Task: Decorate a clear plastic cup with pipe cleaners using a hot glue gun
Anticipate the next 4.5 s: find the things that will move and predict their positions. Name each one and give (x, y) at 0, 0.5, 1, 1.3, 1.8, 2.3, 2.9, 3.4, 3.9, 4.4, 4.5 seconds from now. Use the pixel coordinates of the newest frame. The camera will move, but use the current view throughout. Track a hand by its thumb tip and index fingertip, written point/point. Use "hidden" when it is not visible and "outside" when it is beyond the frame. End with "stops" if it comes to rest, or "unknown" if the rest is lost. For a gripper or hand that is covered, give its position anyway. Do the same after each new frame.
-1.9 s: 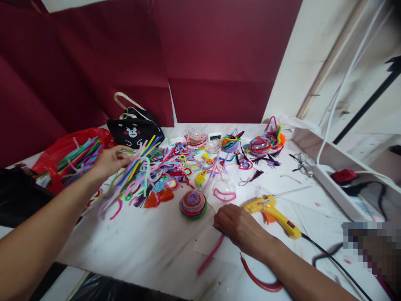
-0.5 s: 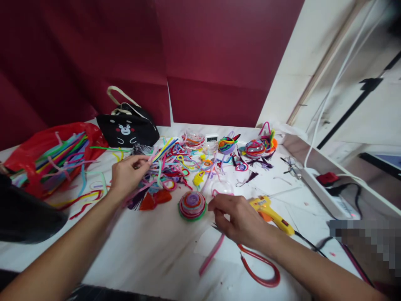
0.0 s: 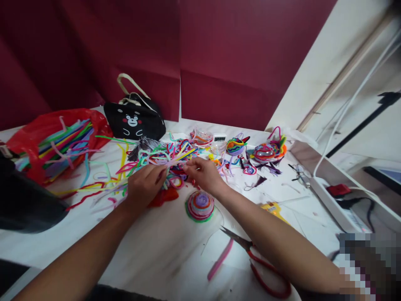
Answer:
bunch of multicolored pipe cleaners: (154, 167) (145, 172) (150, 173) (146, 174) (144, 174) (155, 169) (157, 175) (152, 177) (146, 176) stops
pale pink pipe cleaner: (177, 163) (177, 169) (187, 167) (199, 162) (236, 144) (245, 153) (255, 158) (206, 139) (174, 149) (183, 164) (189, 159)
left hand: (165, 172)/(167, 169) (173, 176)/(175, 170) (172, 175)/(174, 174) (170, 174)/(172, 173) (164, 171)/(165, 172) (169, 172)/(170, 170) (175, 163)/(172, 159) (174, 172)/(173, 174) (173, 169)/(173, 170) (175, 172)/(174, 173) (174, 171)/(173, 174)
right hand: (184, 169)/(184, 170) (179, 161)/(185, 170) (204, 156)/(207, 163) (227, 149)/(230, 154) (280, 140)/(282, 149) (285, 156)/(284, 163) (299, 165)/(295, 171) (233, 138)/(234, 144) (190, 156)/(193, 159) (194, 149)/(196, 152) (200, 146)/(202, 148)

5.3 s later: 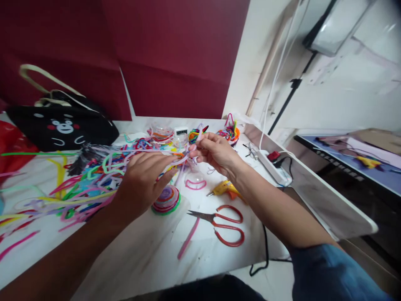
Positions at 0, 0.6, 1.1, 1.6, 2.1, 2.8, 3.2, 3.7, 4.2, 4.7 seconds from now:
pale pink pipe cleaner: (179, 161) (208, 182) (204, 190) (199, 183) (198, 183) (195, 186) (192, 174) (196, 171) (201, 188) (196, 193)
left hand: (172, 170)/(174, 164) (206, 186)/(207, 186) (195, 192)/(196, 195) (187, 185)/(188, 190) unknown
right hand: (194, 143)/(201, 140) (214, 187)/(209, 188) (218, 191)/(213, 196) (215, 185)/(210, 187) (214, 184)/(210, 186) (215, 188)/(214, 195) (221, 181)/(220, 186) (220, 178)/(220, 184) (210, 191)/(210, 197) (207, 196)/(204, 199)

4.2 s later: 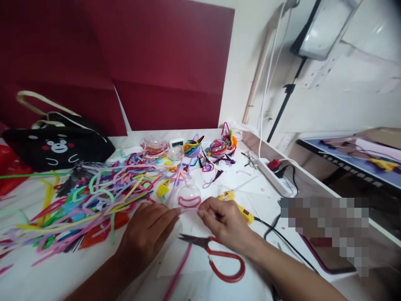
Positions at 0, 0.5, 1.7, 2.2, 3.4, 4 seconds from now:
pale pink pipe cleaner: (189, 210) (185, 215) (184, 225) (184, 232) (183, 219) (176, 214)
left hand: (174, 219)/(183, 213) (168, 224)/(178, 217) (167, 233)/(177, 227) (173, 240)/(181, 233) (167, 223)/(172, 217) (141, 196)/(142, 192)
right hand: (199, 213)/(200, 221) (196, 219)/(193, 223) (198, 228)/(192, 231) (193, 234)/(191, 238) (203, 223)/(197, 226) (202, 221)/(198, 221)

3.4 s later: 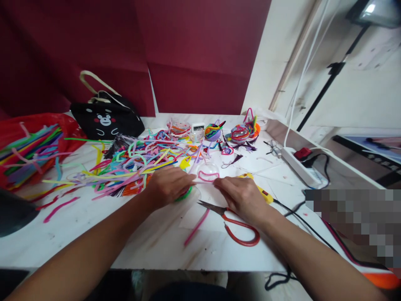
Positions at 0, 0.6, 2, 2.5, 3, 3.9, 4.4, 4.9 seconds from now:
pale pink pipe cleaner: (204, 181) (198, 177) (201, 179) (222, 160) (238, 156) (252, 177) (258, 168) (246, 179)
clear plastic cup with pink trim: (208, 171) (208, 171) (208, 171) (208, 171) (210, 168) (226, 162) (234, 156) (224, 165)
short red pipe cleaner: hidden hidden (154, 138) (179, 161) stops
left hand: (190, 182)/(195, 178) (166, 164)/(167, 161) (165, 154)/(159, 149) (192, 163)/(190, 153) (212, 182)/(214, 162) (232, 176)/(228, 147) (215, 152)/(211, 147) (212, 168)/(210, 172)
right hand: (222, 187)/(216, 190) (221, 186)/(217, 187) (219, 186)/(216, 187) (236, 165)/(232, 166) (241, 160)/(238, 159) (242, 155)/(247, 160) (250, 155)/(257, 152) (237, 163)/(243, 163)

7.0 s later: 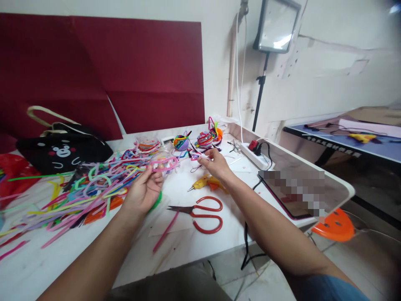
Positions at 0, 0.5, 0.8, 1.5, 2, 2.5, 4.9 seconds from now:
pale pink pipe cleaner: (200, 156) (191, 162) (186, 173) (179, 169) (165, 177) stops
clear plastic cup with pink trim: (164, 163) (160, 164) (161, 165) (181, 175) (180, 177) (180, 176) (177, 167)
left hand: (152, 168)/(151, 167) (150, 168)/(148, 168) (153, 170)/(151, 169) (172, 181)/(169, 182) (168, 186)/(168, 182) (171, 179)/(170, 181) unknown
right hand: (198, 158)/(204, 156) (202, 162)/(198, 163) (200, 171)/(193, 171) (197, 169)/(191, 171) (194, 165)/(191, 168) (184, 187)/(171, 163) (174, 179)/(174, 160)

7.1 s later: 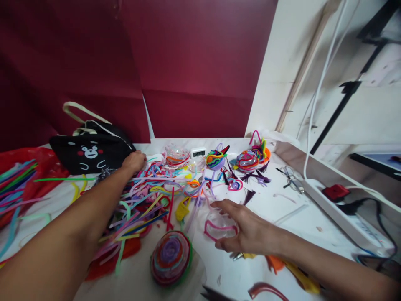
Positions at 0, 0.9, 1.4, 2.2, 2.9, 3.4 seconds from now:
clear plastic cup with pink trim: (220, 224) (222, 237) (222, 237) (226, 240) (221, 228) (217, 232)
short teal pipe cleaner: (150, 159) (220, 203) (220, 217) (220, 239) (217, 236) (214, 228)
left hand: (150, 161)/(149, 156) (210, 215)/(211, 218) (214, 239)/(217, 238) (210, 250)/(213, 255) (209, 251)/(209, 256) (204, 246)/(205, 251)
right hand: (219, 248)/(210, 206) (228, 231)/(222, 203) (240, 242)/(232, 233) (242, 250)/(230, 245) (231, 237)/(215, 216) (227, 231)/(222, 222)

